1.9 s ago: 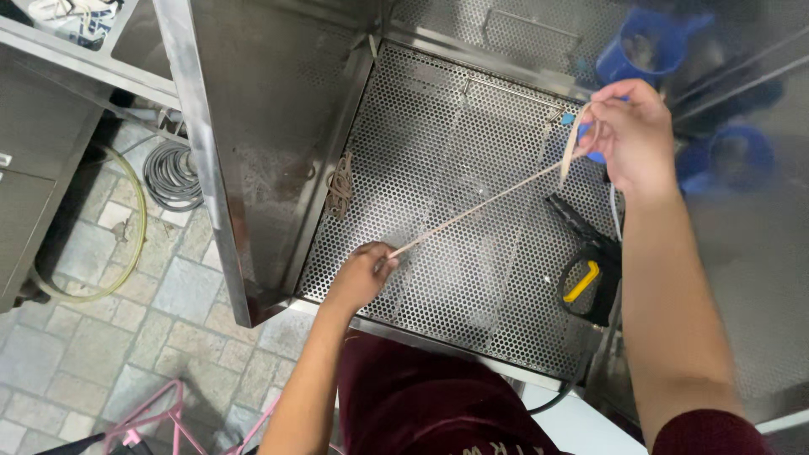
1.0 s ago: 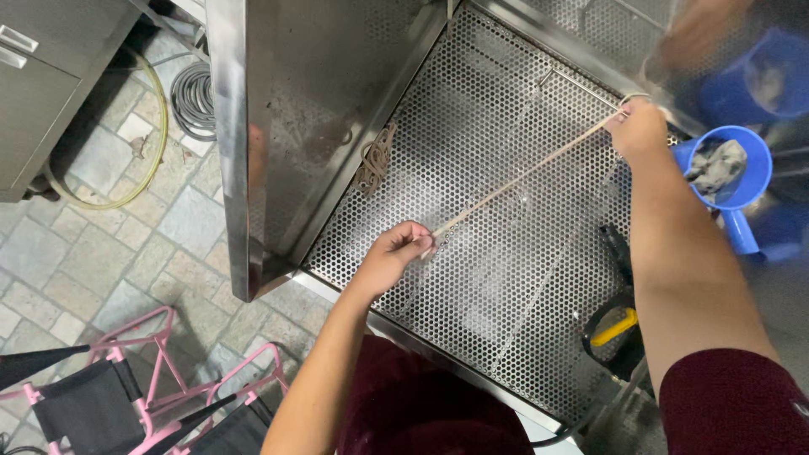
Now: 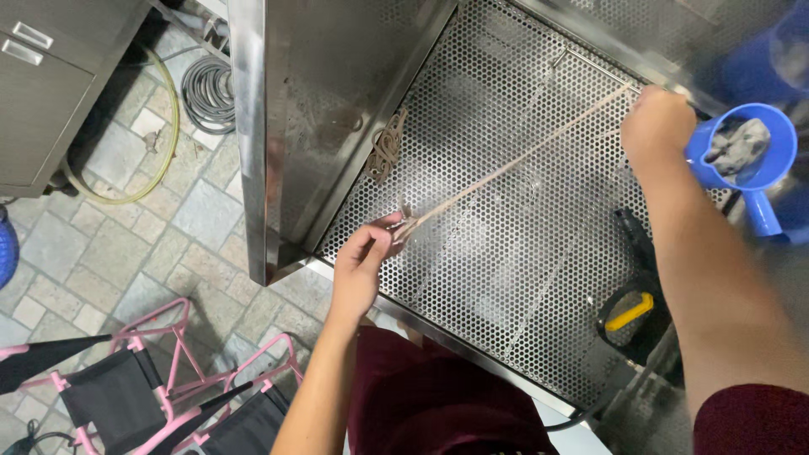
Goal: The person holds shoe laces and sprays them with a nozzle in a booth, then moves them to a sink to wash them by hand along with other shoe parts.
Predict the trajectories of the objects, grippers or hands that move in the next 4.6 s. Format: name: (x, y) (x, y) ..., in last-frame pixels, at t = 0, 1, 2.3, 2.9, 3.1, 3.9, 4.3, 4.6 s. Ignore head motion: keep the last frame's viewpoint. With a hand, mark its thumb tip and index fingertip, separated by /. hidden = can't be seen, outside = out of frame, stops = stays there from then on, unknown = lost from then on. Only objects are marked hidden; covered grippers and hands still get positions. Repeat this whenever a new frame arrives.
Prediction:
beige shoelace: (521, 158) (520, 179) (501, 226) (503, 225) (508, 231) (517, 237) (492, 247) (475, 232)
left hand: (382, 233)/(391, 238) (444, 328)/(437, 319) (407, 379)/(401, 368) (420, 360)/(408, 347) (417, 381)/(411, 367) (390, 323)/(398, 319) (390, 345)/(398, 352) (419, 359)/(422, 366)
right hand: (644, 107)/(645, 111) (486, 286)/(475, 279) (449, 324)/(448, 314) (476, 332)/(478, 328) (475, 321)/(467, 312) (490, 323)/(480, 325) (509, 365)/(494, 365) (478, 373)/(462, 364)

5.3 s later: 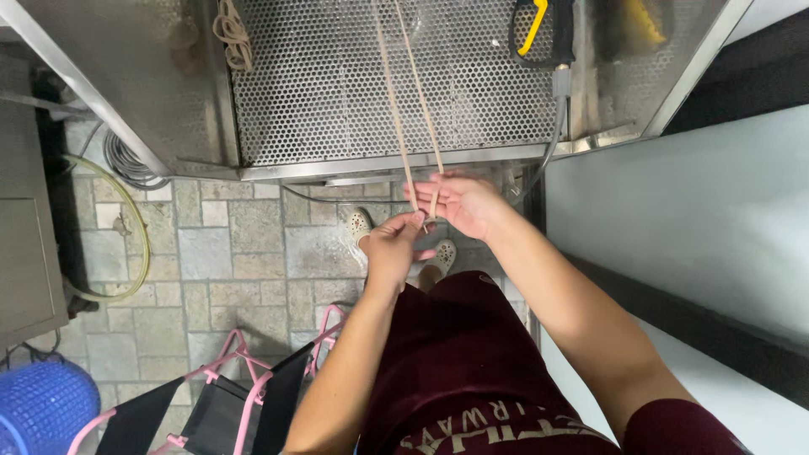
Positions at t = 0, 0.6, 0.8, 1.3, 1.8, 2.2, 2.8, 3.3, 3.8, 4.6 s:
beige shoelace: (396, 116) (404, 116) (403, 117) (415, 111) (401, 132) (400, 130) (411, 119) (407, 116) stops
black spray gun with yellow trigger: (552, 25) (552, 25) (552, 25) (552, 25) (570, 23) (567, 71) (548, 376) (510, 385) (502, 378) (493, 345)
left hand: (418, 213)/(427, 216) (421, 213)/(430, 213) (423, 213)/(433, 212) (435, 229)/(435, 227) (416, 246)/(419, 245) (414, 238)/(423, 241) (433, 224)/(441, 224) (433, 224)/(441, 227) (429, 227)/(437, 228) (426, 228)/(435, 231)
right hand: (439, 174)/(431, 179) (429, 159)/(425, 161) (428, 156)/(424, 159) (430, 150)/(425, 169) (564, 46)/(590, 22) (567, 152)/(563, 104) (554, 430)/(521, 396) (507, 433)/(491, 415) (498, 420)/(482, 410) (491, 390)/(474, 391)

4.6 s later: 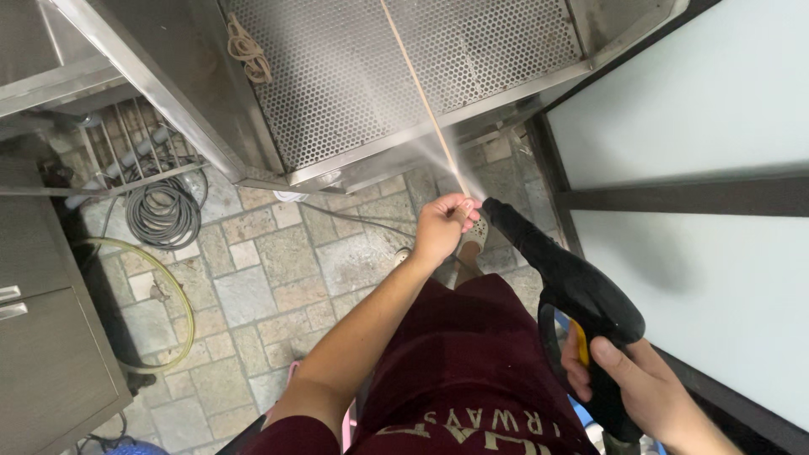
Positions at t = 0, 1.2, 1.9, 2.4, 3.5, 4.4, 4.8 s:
beige shoelace: (422, 96) (416, 109) (439, 103) (458, 80) (417, 57) (411, 45) (408, 38)
black spray gun with yellow trigger: (582, 293) (545, 203) (489, 118) (521, 89) (637, 153) (532, 58) (504, 20)
left hand: (470, 202)/(479, 204) (461, 213)/(472, 218) (486, 213)/(495, 221) (493, 188)/(496, 177) (462, 141)/(472, 145) (459, 154)/(467, 157) (453, 157)/(461, 158)
right hand: (597, 336)/(573, 344) (551, 259)/(535, 249) (480, 182)/(487, 166) (499, 170)/(510, 153) (626, 209)/(626, 230) (544, 131)/(542, 150) (520, 100)/(526, 127)

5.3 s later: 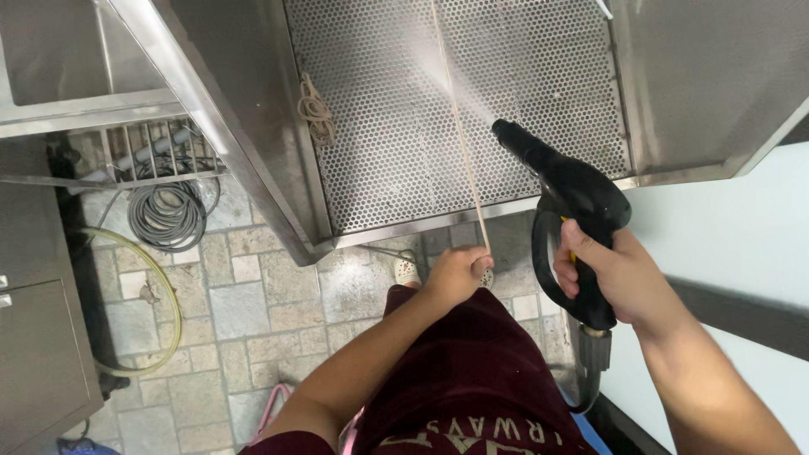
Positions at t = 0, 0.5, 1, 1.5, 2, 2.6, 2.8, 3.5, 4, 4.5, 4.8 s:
beige shoelace: (460, 130) (461, 129) (464, 127) (465, 121) (427, 107) (425, 12) (471, 35) (467, 32) (481, 128) (441, 122) (407, 115)
black spray gun with yellow trigger: (582, 196) (583, 143) (573, 25) outside (599, 45) (612, 64) stops
left hand: (485, 256)/(491, 258) (485, 261)/(489, 262) (493, 270)/(488, 274) (496, 266)/(491, 268) (436, 239)/(432, 232) (483, 176)/(474, 174) (546, 218)/(535, 213) (509, 118)/(514, 128) (470, 151)/(467, 150) (416, 143)/(417, 132) (432, 146)/(424, 129)
right hand: (567, 224)/(567, 249) (570, 168)/(569, 195) (564, 39)/(568, 81) outside/(565, 32) (588, 64)/(593, 54) (550, 95)/(559, 82) (478, 123)/(466, 129) (525, 163)/(541, 140) (480, 205)/(476, 200) (450, 105)/(455, 87) (435, 144)/(427, 138)

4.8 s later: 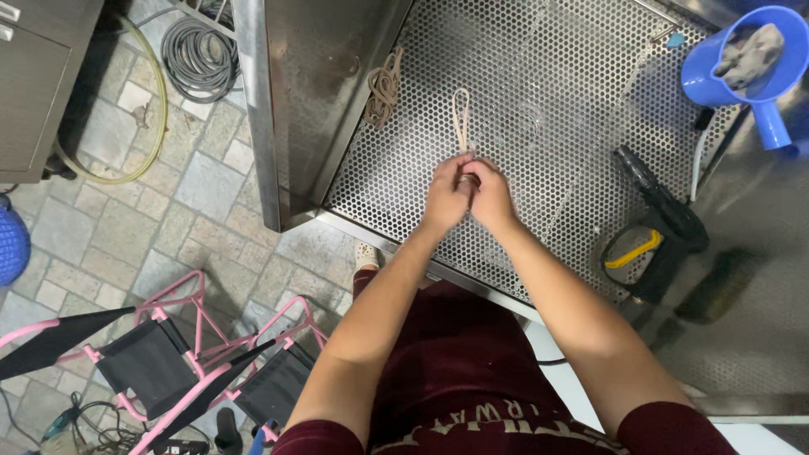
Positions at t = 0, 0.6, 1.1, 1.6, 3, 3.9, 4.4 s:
beige shoelace: (463, 136) (424, 244) (235, 174) hidden hidden hidden hidden
beige shoelace: (384, 87) (384, 87) hidden hidden (426, 121) (526, 91) (501, 94)
left hand: (464, 179)/(468, 159) (422, 257)/(431, 227) (147, 284)/(132, 265) (198, 278)/(198, 278) (433, 138)/(427, 98) (467, 143)/(457, 150) (432, 149)/(426, 152)
right hand: (468, 179)/(465, 169) (463, 219)/(410, 224) (226, 189)/(240, 194) outside (452, 113)/(444, 95) outside outside

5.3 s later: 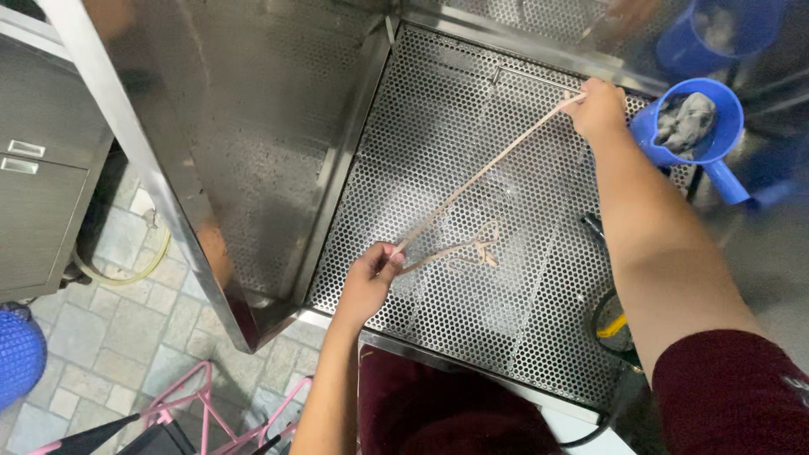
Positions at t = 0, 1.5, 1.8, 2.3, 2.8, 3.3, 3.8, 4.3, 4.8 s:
beige shoelace: (468, 185) (493, 204) (474, 231) (467, 253) (474, 272) (474, 273) (488, 297) (468, 288) (464, 286)
left hand: (401, 257)/(400, 261) (437, 329)/(441, 336) (431, 349)/(431, 358) (428, 347)/(443, 348) (434, 378)/(443, 348) (430, 358)/(428, 331) (435, 357)/(427, 345) (426, 352)/(419, 342) (424, 350)/(416, 340)
right hand: (568, 106)/(583, 93) (487, 356)/(478, 355) (464, 396)/(453, 384) (456, 444)/(443, 439) (443, 367)/(459, 379) (452, 366)/(469, 375) (451, 384)/(459, 383) (447, 371)/(456, 377) (455, 361)/(474, 374)

